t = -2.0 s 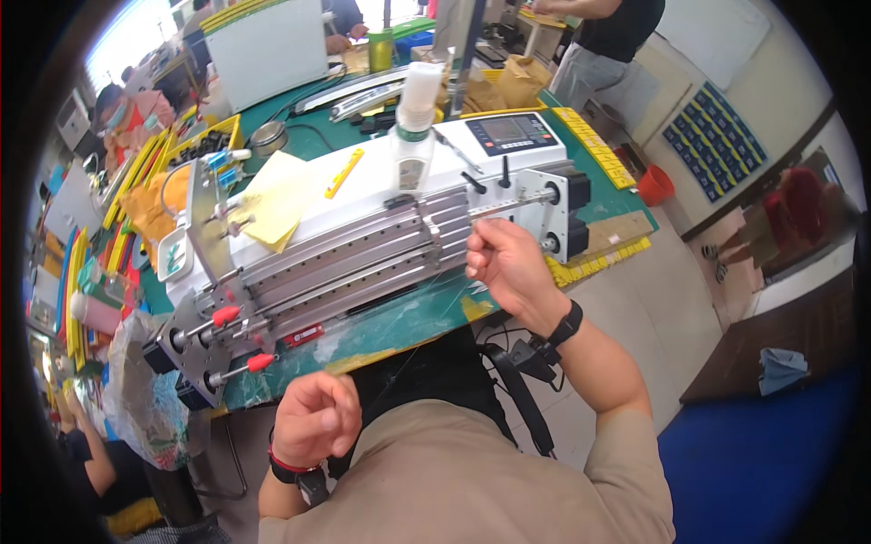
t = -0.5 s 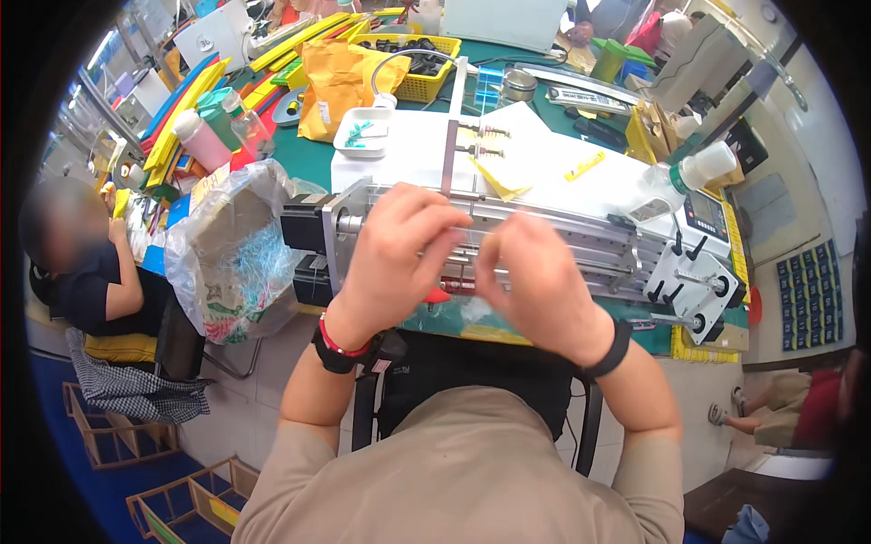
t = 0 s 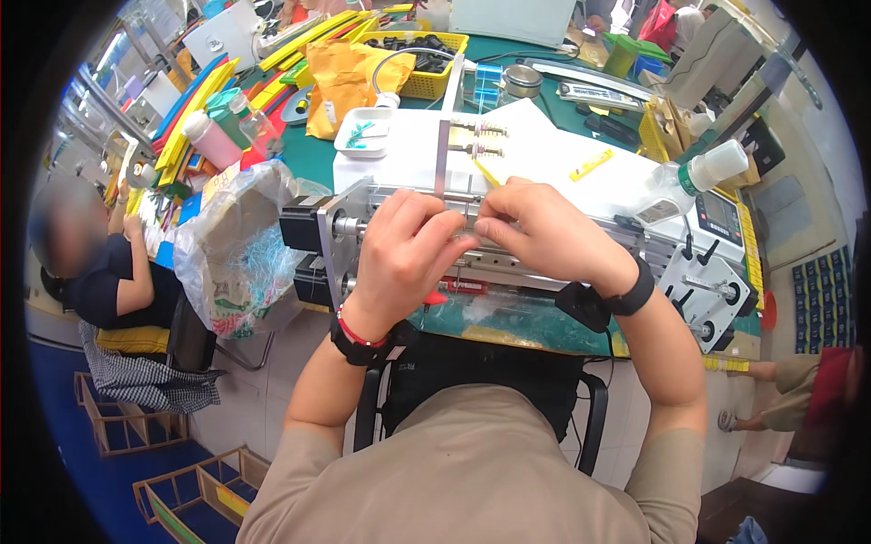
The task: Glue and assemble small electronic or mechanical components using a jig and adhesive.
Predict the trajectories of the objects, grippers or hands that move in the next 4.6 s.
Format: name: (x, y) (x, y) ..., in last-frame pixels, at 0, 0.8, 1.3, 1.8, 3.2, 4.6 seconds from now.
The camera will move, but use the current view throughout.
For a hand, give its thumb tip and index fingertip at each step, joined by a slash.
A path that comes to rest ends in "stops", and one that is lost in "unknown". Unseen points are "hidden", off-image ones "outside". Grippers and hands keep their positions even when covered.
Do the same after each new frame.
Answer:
white glue bottle: (717, 163) (717, 163) (717, 163) (717, 163) (554, 191) (555, 200)
left hand: (464, 244)/(457, 226) (502, 371)/(485, 367) (447, 377)/(427, 376) (451, 374)/(430, 373) (428, 252)/(426, 224) (431, 292)/(421, 278)
right hand: (488, 241)/(489, 238) (583, 413)/(591, 408) unknown

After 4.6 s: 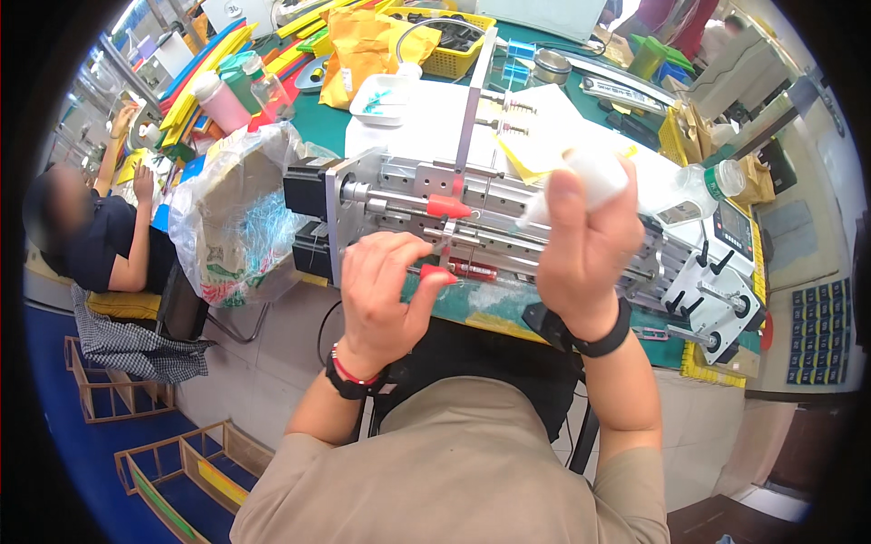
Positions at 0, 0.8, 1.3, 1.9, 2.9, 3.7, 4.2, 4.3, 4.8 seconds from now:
white glue bottle: (585, 182) (521, 237) (522, 240) (526, 245) (800, 243) (745, 168) stops
black craft knife: (557, 287) (557, 287) (557, 287) (557, 287) (557, 287) (557, 287) (547, 298) (540, 307) (559, 389)
left hand: (439, 271)/(431, 254) (432, 311)/(429, 311) (447, 325)/(447, 319) (452, 327)/(454, 321) (457, 314)/(461, 314) (476, 306)/(481, 289) (470, 290)/(474, 278) (472, 288)/(478, 277) (449, 281)/(473, 270)
right hand: (559, 174)/(570, 147) (497, 238)/(504, 219) (496, 240)/(505, 218) (488, 248)/(513, 219) (784, 222)/(791, 210) (561, 309)/(567, 292) (552, 306)/(561, 290) (550, 308)/(557, 297) (556, 387)/(543, 367)

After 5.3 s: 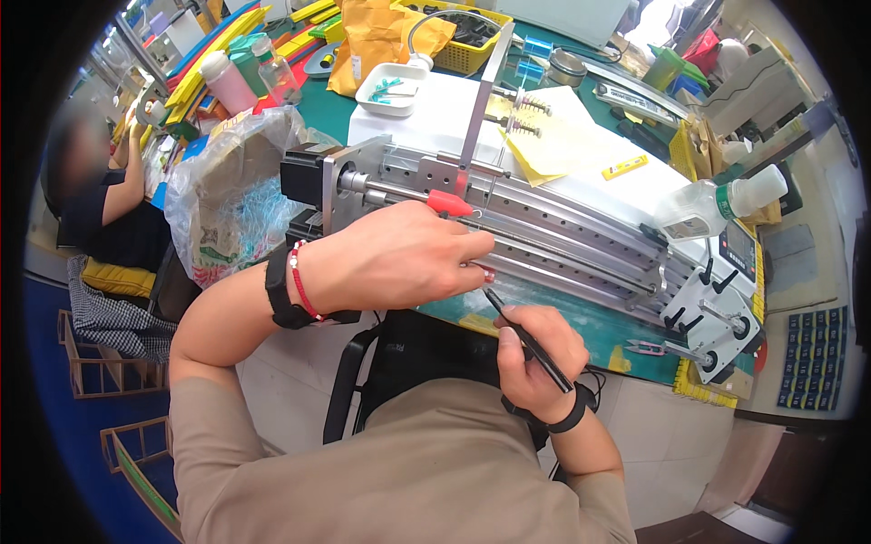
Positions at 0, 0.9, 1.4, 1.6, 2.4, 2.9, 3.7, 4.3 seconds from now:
black craft knife: (528, 340) (504, 335) (550, 389) (546, 368) (507, 348) (501, 346) (543, 391) (551, 294)
left hand: (448, 282)/(452, 272) (446, 277)/(456, 271) (411, 296)/(445, 281) (388, 308)/(403, 283) (462, 281)/(477, 271) (439, 283)/(460, 275) (305, 279)/(313, 213) (458, 251)/(473, 247)
right hand: (508, 331)/(507, 311) (482, 314)/(482, 301) (525, 367)/(527, 354) (523, 354)/(524, 339) (486, 338)/(488, 316) (483, 336)/(486, 315) (520, 385)/(525, 366) (534, 285)/(536, 258)

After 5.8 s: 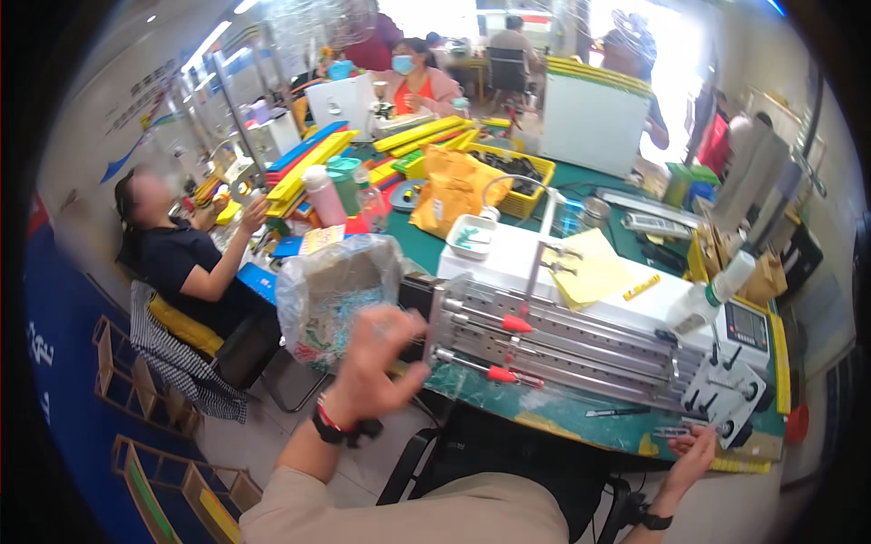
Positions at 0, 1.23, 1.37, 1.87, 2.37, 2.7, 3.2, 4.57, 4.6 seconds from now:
left hand: (422, 366)/(421, 327) (495, 433)/(493, 428) (492, 433)/(491, 427) (497, 433)/(495, 430) (516, 464)/(517, 459) (522, 461)/(521, 456) (515, 415)/(550, 380) (672, 474)/(700, 448) (672, 474)/(700, 448)
right hand: (709, 427)/(691, 431) (705, 416)/(701, 433) (703, 420)/(695, 432) (696, 424)/(691, 426) (674, 426)/(671, 424) (671, 422)/(669, 419) (637, 412)/(636, 422) (753, 468)/(751, 470) (752, 469)/(750, 471)

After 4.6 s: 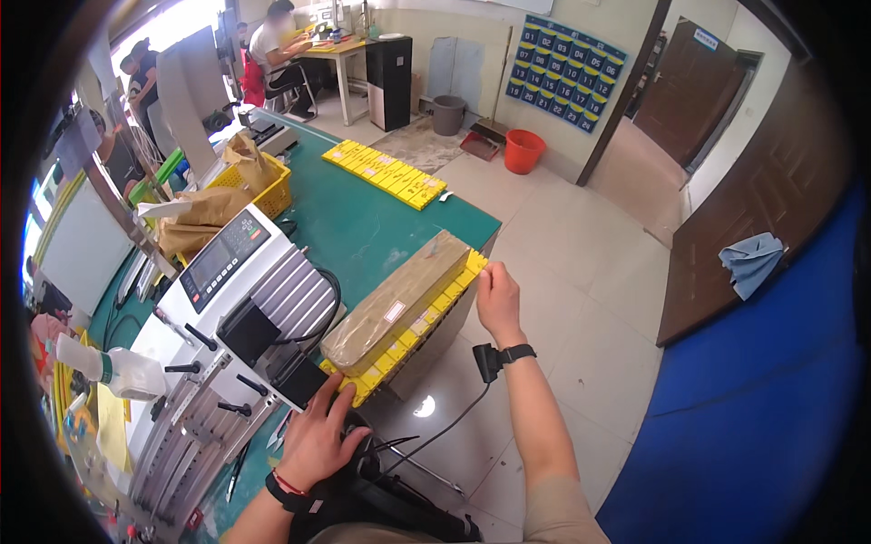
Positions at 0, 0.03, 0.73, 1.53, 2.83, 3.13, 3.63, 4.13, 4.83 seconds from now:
thin clear line: hidden hidden hidden hidden (276, 408) (286, 412) (245, 525) outside (193, 542)
left hand: (364, 432)/(349, 386) (365, 431)/(350, 385) (365, 437)/(349, 389) (354, 494)/(339, 473) (275, 458)/(282, 439) (285, 441)/(302, 415) outside outside outside/(172, 540)
right hand: (480, 270)/(482, 272) (481, 272)/(483, 274) (464, 299)/(468, 296) (375, 474)/(375, 471) (278, 386)/(295, 388) (282, 412)/(296, 419) (283, 444)/(288, 455) (258, 439)/(265, 451) outside/(208, 538)

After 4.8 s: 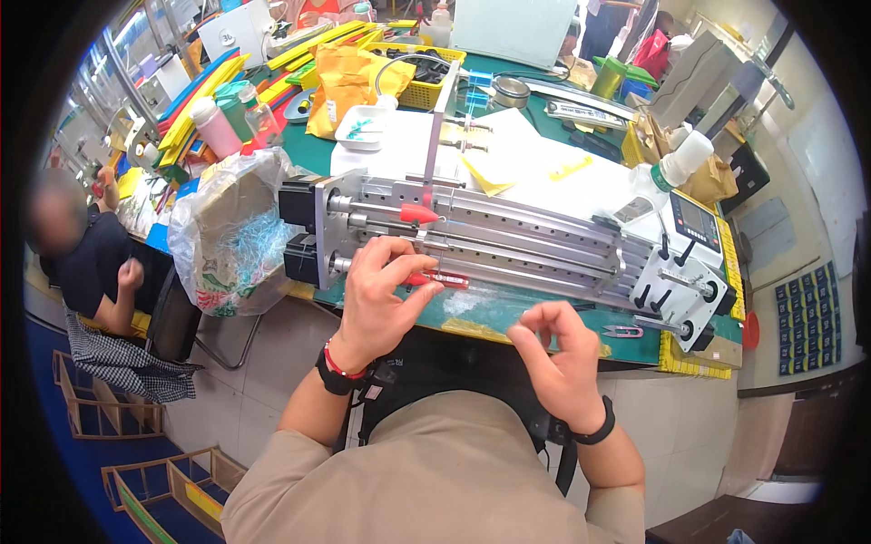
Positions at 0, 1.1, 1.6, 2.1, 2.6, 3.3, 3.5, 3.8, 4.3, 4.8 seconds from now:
thin clear line: (476, 302) (468, 260) (425, 292) hidden hidden hidden hidden hidden hidden hidden
left hand: (434, 286)/(431, 267) (458, 283)/(451, 279) (407, 305)/(402, 303) (482, 350)/(475, 347) (481, 352)/(476, 352) (472, 352)/(474, 342) (470, 344)/(472, 312) (471, 342)/(474, 310) (487, 326)/(498, 320) (474, 318)/(467, 293)
right hand: (515, 331)/(521, 325) (491, 261)/(494, 262) (443, 304)/(436, 289) (604, 341)/(603, 327) (694, 267)/(695, 294) (688, 272)/(679, 275) (695, 274)/(683, 277) (691, 283)/(680, 283) (653, 267)/(644, 269) (532, 329)/(530, 340)

